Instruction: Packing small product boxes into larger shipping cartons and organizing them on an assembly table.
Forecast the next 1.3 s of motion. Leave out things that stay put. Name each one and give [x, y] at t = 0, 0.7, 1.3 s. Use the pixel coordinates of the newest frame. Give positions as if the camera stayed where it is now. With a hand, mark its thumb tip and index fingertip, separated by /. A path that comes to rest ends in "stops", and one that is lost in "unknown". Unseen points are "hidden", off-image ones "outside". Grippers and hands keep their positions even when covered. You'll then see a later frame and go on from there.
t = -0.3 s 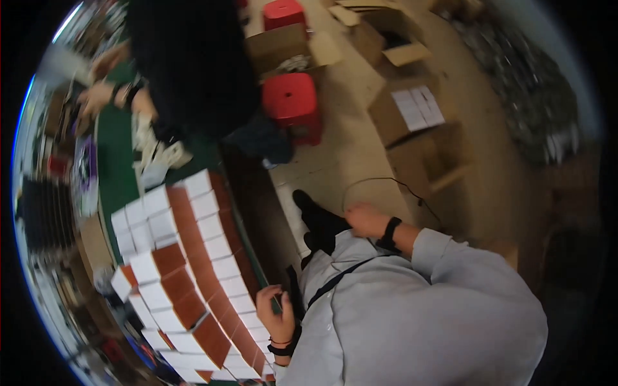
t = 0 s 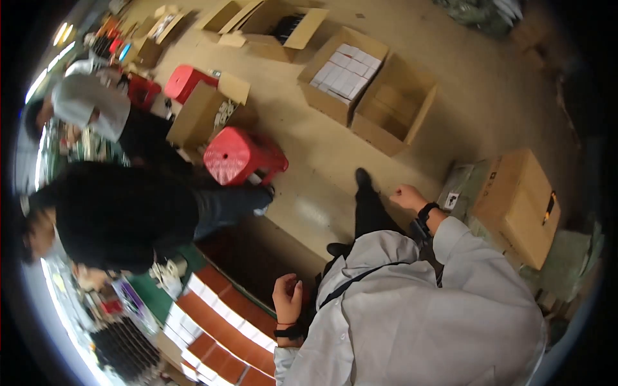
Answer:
empty open cardboard carton: [394, 104] [394, 104] [413, 105]
left hand: [300, 283]/[295, 278] [373, 124]/[363, 133] [398, 110]/[394, 117]
right hand: [388, 201]/[393, 193] [380, 145]/[381, 141] [433, 133]/[436, 135]

